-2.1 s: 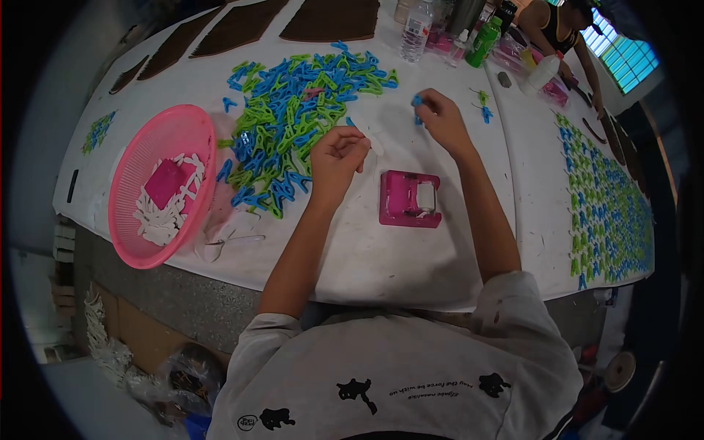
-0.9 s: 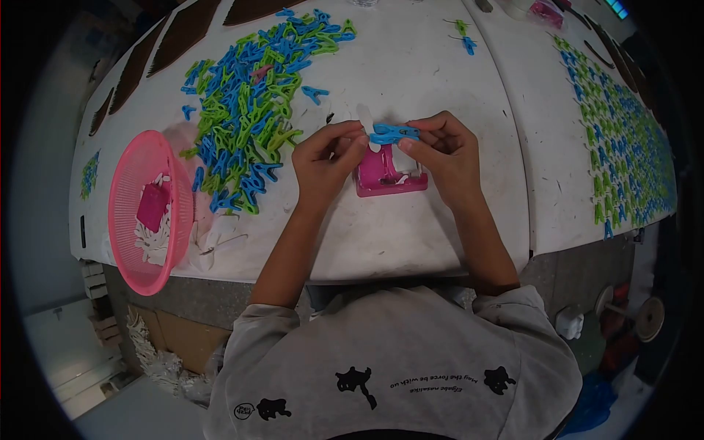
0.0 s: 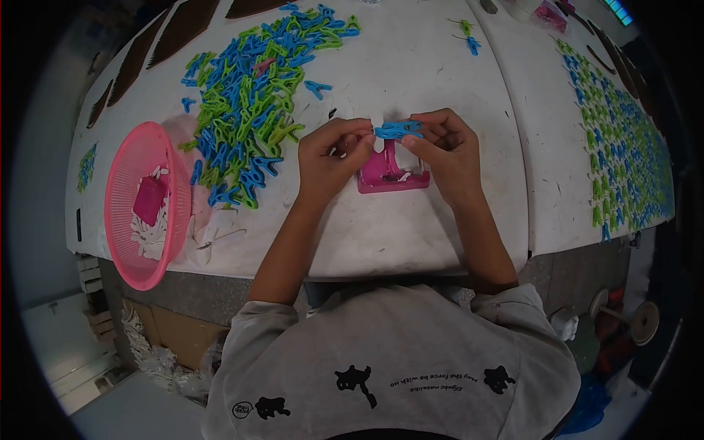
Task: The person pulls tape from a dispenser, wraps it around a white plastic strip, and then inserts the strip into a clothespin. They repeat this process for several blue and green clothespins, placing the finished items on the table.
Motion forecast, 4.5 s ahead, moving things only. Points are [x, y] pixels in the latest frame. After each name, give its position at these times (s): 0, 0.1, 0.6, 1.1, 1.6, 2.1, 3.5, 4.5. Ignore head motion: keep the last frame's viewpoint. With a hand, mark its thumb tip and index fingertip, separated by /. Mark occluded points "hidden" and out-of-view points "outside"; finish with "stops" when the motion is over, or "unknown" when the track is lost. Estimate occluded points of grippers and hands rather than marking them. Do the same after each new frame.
blue clothespin: [397, 130] [397, 130] [398, 129] [398, 129] [395, 137] [416, 135] [415, 143] [432, 143]
white plastic strip: [377, 129] [377, 129] [378, 129] [378, 128] [382, 135] [401, 132] [402, 146] [420, 146]
right hand: [405, 138]/[411, 120] [405, 138]/[411, 120] [403, 138]/[410, 119] [403, 135]/[410, 118] [395, 147]/[393, 132] [408, 142]/[407, 128] [414, 147]/[406, 138] [435, 147]/[427, 137]

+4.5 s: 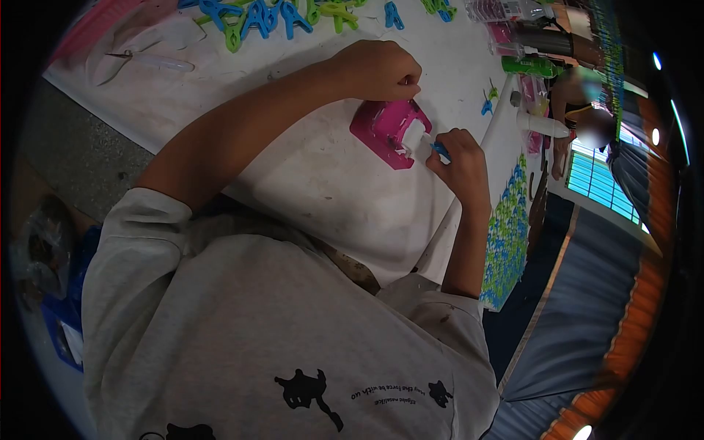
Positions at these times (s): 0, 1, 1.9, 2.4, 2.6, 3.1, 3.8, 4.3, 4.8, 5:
blue clothespin: [439, 148] [517, 143] [487, 77] [483, 81] [484, 80] [489, 85] stops
white plastic strip: [427, 141] [509, 130] [483, 67] [483, 73] [483, 73] [490, 80] stops
right hand: [437, 152]/[441, 142] [500, 143]/[522, 134] [487, 74]/[483, 82] [483, 76]/[480, 85] [482, 77]/[480, 87] [484, 88]/[482, 93] stops

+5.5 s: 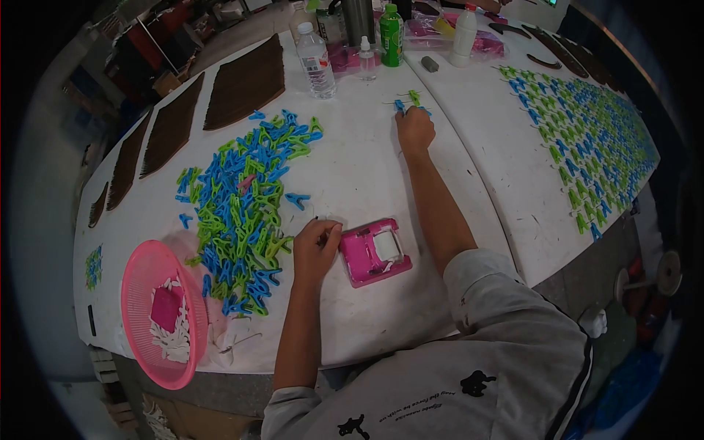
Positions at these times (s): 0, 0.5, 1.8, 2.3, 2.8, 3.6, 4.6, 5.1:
white plastic strip: hidden hidden hidden hidden hidden [305, 237] [370, 241] [373, 238]
left hand: [338, 228]/[337, 227] [338, 227]/[337, 226] [336, 227]/[336, 225] [335, 227]/[334, 226] [336, 227]/[335, 225] [310, 237]/[303, 228] [365, 248]/[360, 238] [367, 246]/[365, 236]
right hand: [399, 114]/[409, 118] [398, 114]/[407, 119] [398, 117]/[408, 119] [425, 124]/[435, 126] [425, 121]/[432, 123] [426, 170]/[436, 156] [381, 244]/[375, 237] [381, 239]/[378, 232]

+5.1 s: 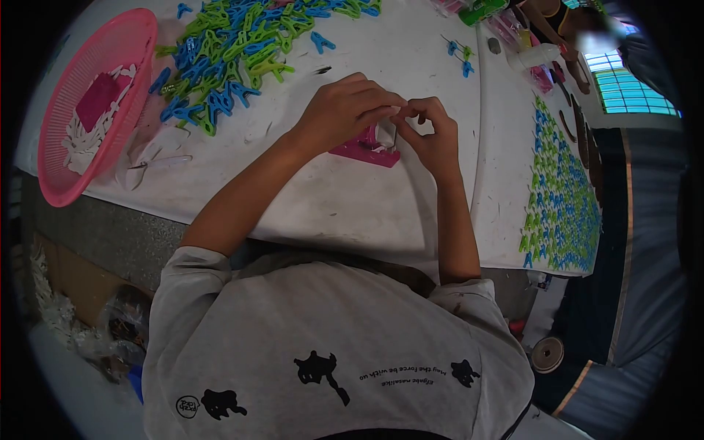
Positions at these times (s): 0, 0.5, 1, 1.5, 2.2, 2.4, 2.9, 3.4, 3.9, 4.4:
white plastic strip: [397, 111] [392, 112] [394, 124] [401, 126] [398, 103] [367, 95] [323, 42] [354, 64] [380, 83] [387, 95]
blue clothespin: [321, 42] [321, 42] [321, 42] [321, 42] [321, 42] [321, 42] [331, 41] [427, 85] [409, 106] [402, 108]
left hand: [390, 114]/[397, 103] [387, 116]/[392, 103] [383, 120]/[385, 113] [383, 125]/[381, 119] [386, 118]/[390, 112] [378, 101]/[381, 93] [318, 45]/[317, 44] [347, 61]/[348, 49] [371, 88]/[374, 72] [372, 101]/[379, 85]
right hand: [397, 120]/[403, 111] [400, 126]/[401, 117] [402, 132]/[402, 122] [414, 134]/[409, 121] [400, 114]/[395, 84] [408, 97]/[410, 58] [333, 48]/[338, 37] [436, 92]/[429, 84] [415, 121]/[417, 102] [410, 124]/[410, 105]

